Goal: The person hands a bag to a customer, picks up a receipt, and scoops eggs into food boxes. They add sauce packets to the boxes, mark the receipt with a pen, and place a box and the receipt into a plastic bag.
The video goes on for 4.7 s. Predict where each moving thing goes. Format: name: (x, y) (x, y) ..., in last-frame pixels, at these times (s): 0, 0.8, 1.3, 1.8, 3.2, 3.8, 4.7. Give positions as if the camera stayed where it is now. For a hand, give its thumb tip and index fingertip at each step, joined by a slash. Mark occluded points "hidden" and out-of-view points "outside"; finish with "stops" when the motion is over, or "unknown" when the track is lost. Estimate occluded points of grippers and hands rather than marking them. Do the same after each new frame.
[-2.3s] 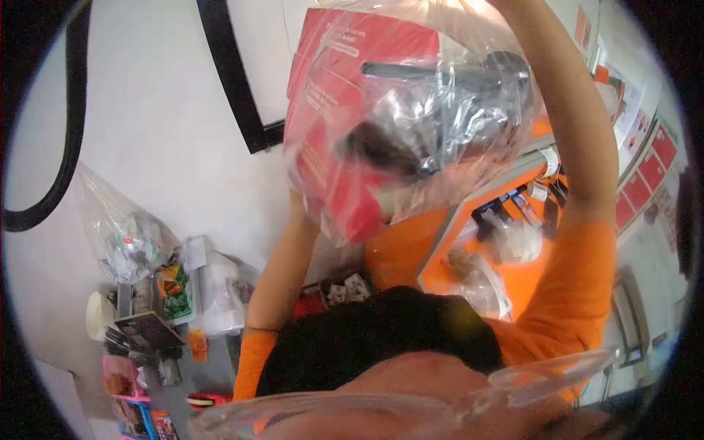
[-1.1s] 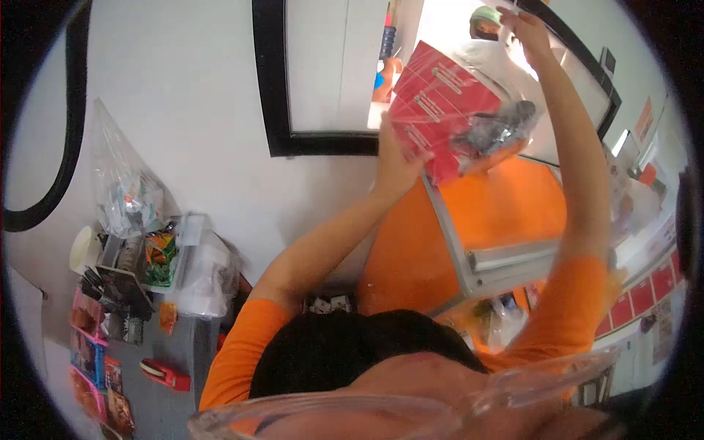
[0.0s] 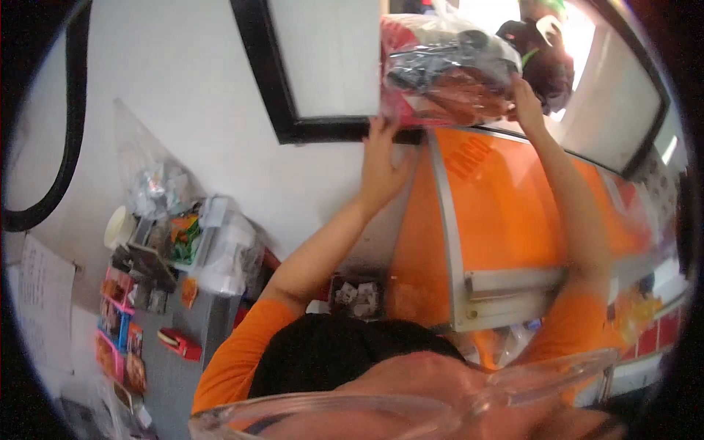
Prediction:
right hand: (507, 86)/(510, 78) (226, 429)/(203, 415) outside outside unknown

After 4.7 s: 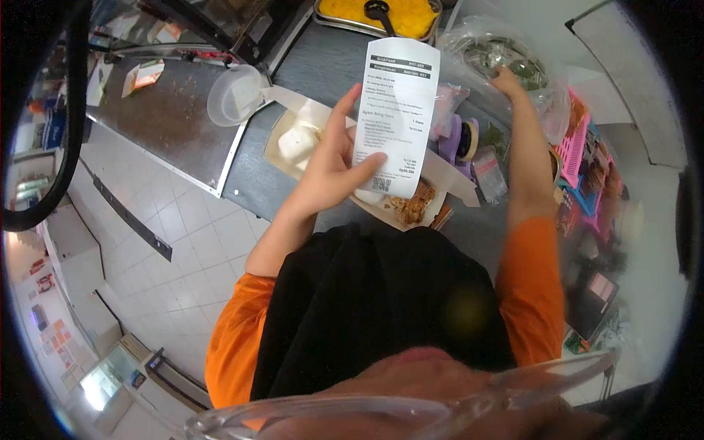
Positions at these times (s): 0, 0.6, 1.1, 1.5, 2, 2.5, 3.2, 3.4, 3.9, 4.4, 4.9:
white printed receipt: (396, 117) (237, 121) (203, 181) (210, 145) (208, 143) (233, 21) (246, 66) (260, 58) (278, 46) (277, 46) (273, 52)
metal tray of scrambled eggs: (377, 14) (377, 14) (377, 14) (377, 14) (377, 14) (377, 14) (361, 29) (363, 33) (360, 31) (357, 33) (353, 39)
black serving scoop: (378, 12) (378, 12) (378, 12) (378, 12) (378, 12) outside (350, 68) (358, 50) (317, 64) (331, 55) (324, 176)
small packet of green leaves: hidden (524, 68) (344, 109) (305, 188) stops
small packet of green leaves: hidden (533, 75) (366, 127) (365, 170) (370, 203) stops
small packet of green leaves: hidden (543, 81) (395, 116) (387, 171) (549, 150) hidden hidden hidden hidden hidden hidden
left hand: (384, 158)/(358, 92) (243, 157)/(201, 124) (217, 225)/(177, 196) (210, 183)/(186, 150) (208, 176)/(181, 132) (250, 55)/(235, 30) (271, 96)/(255, 69) (288, 88)/(268, 62) (299, 87)/(293, 59) (298, 86)/(292, 64) (296, 83)/(283, 57)
right hand: (486, 75)/(491, 67) (533, 74)/(540, 71) (363, 110)/(374, 101) (369, 168)/(381, 156) (535, 132)/(558, 136) (350, 14)/(366, 14) (355, 84)/(365, 82) (360, 75)/(365, 69) (311, 82)/(324, 77) (322, 65)/(333, 70) (325, 197)/(330, 205)

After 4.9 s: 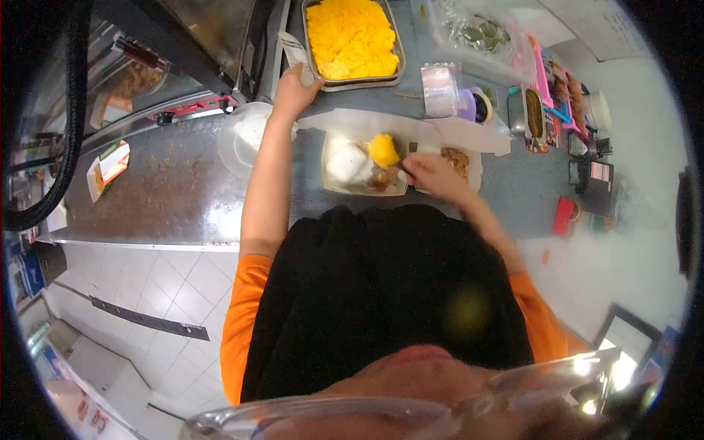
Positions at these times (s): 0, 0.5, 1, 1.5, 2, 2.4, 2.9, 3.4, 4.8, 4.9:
white printed receipt: (295, 55) (297, 52) (300, 49) (299, 47) (299, 49) (297, 48) (234, 52) (224, 103) (575, 152) (570, 146)
black serving scoop: (385, 153) (389, 62) (333, 70) (336, 67) (325, 70) (336, 59) (482, 164) (453, 109) hidden hidden
left hand: (323, 81)/(299, 63) (328, 83)/(307, 61) (325, 82)/(308, 60) (325, 81)/(308, 60) (323, 82)/(308, 64) (319, 80)/(306, 60) (252, 100)/(249, 69) (244, 147)/(235, 119) (569, 172)/(576, 145) (568, 165)/(570, 137)
right hand: (403, 163)/(406, 175) (408, 78)/(406, 80) (354, 79)/(357, 78) (345, 73)/(348, 71) (336, 79)/(341, 78) (345, 57)/(351, 62) (493, 175)/(487, 185) (456, 136)/(442, 139) (596, 141)/(596, 138) (590, 135)/(589, 130)

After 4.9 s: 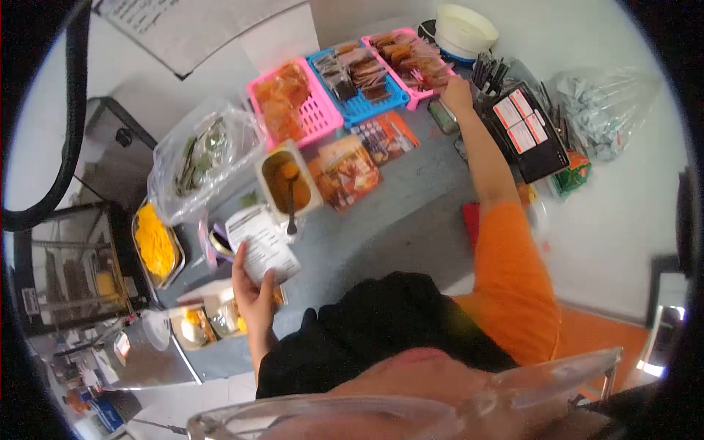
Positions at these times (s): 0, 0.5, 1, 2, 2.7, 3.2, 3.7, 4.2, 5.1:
white printed receipt: (262, 246) (271, 205) (299, 184) (164, 343) (194, 337) (170, 344) (142, 351) (165, 344) (298, 337)
clear packet of red-brown sauce: hidden (439, 75) (390, 124) (188, 362) (189, 333) (186, 331) stops
clear packet of red-brown sauce: hidden (441, 75) (395, 122) (236, 329) (234, 310) (232, 307) (235, 301) stops
clear packet of red-brown sauce: hidden (444, 75) (400, 120) (241, 330) (236, 310) (259, 316) (290, 322) (452, 148) hidden
left hand: (272, 274)/(243, 244) (283, 227)/(254, 199) (324, 227)/(318, 202) (179, 361)/(186, 355) (182, 333)/(172, 327) (169, 332)/(163, 326) (140, 355)/(132, 351) (185, 361)/(180, 359) (307, 351)/(289, 345)
right hand: (445, 87)/(441, 81) (452, 66)/(450, 63) (414, 99)/(405, 96) (232, 319)/(231, 314) (229, 303)/(231, 297) (228, 305)/(229, 299) (290, 318)/(294, 313) (461, 139)/(461, 135) (285, 293)/(276, 276)

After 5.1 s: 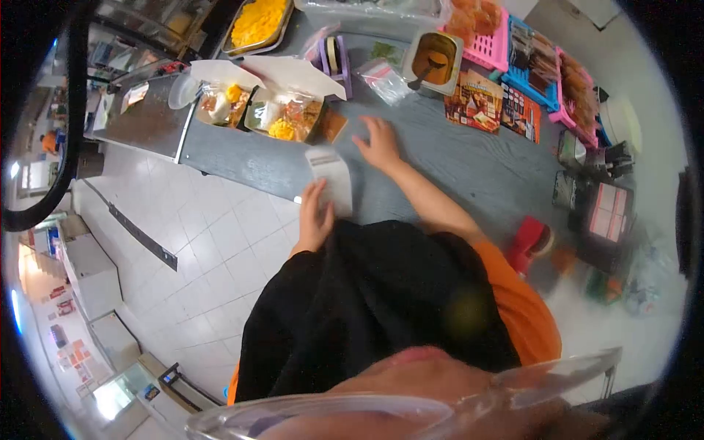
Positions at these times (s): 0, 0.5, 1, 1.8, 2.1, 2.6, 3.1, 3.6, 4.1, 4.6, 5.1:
white printed receipt: (331, 183) (245, 153) (302, 134) (381, 158) (381, 158) (381, 158) (381, 158) (381, 158) (381, 158) (381, 158) (375, 155)
blue pen: hidden (291, 81) (325, 113) (386, 178) (391, 173) (388, 179) (396, 180) (388, 184) (385, 191) (391, 196) (374, 187)
left hand: (326, 203)/(320, 182) (261, 174)/(242, 158) (300, 162)/(299, 149) (378, 181)/(366, 144) (379, 182)/(367, 145) (377, 181)/(367, 144) (379, 181)/(367, 144) (376, 181)/(367, 144) (376, 181)/(367, 145) (377, 182)/(365, 146) (320, 156)/(299, 131)
right hand: (353, 138)/(358, 118) (295, 109)/(294, 112) (290, 80)/(285, 75) (379, 179)/(379, 177) (383, 170)/(384, 169) (379, 178)/(381, 176) (389, 175)/(390, 175) (379, 181)/(380, 180) (378, 187)/(378, 187) (383, 188)/(385, 190) (361, 134)/(370, 102)

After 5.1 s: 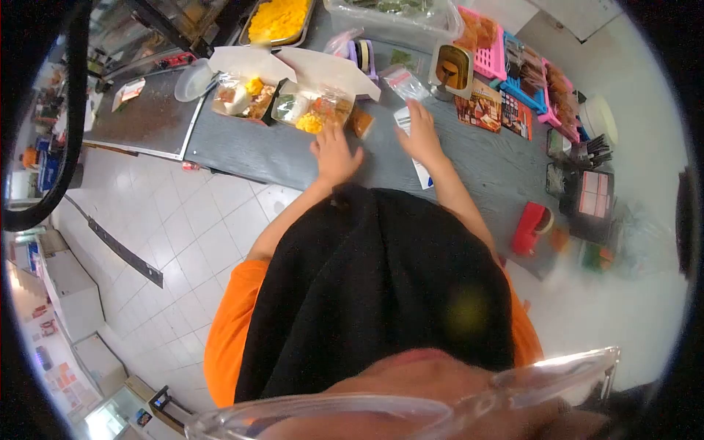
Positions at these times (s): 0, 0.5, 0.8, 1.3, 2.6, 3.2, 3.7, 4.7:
red food box with rice and chicken: (313, 110) (344, 153) (338, 153) (321, 156) (320, 154) (321, 130) (338, 107) (511, 184)
blue pen: (426, 170) (435, 157) stops
small packet of orange sauce: (361, 122) (361, 122) (361, 122) (361, 122) (361, 122) (361, 122) (368, 126) (379, 133)
left hand: (357, 148)/(339, 122) (308, 158)/(299, 137) (320, 178)/(294, 144) (280, 156)/(283, 144) (322, 184)/(301, 150) (333, 157)/(315, 126) (346, 141)/(320, 104) (382, 150)/(382, 146)
right hand: (399, 127)/(409, 100) (379, 163)/(362, 148) (368, 156)/(360, 133) (350, 141)/(341, 123) (353, 164)/(335, 147) (375, 89)/(372, 92) (359, 126)/(389, 94) (396, 154)/(398, 130)

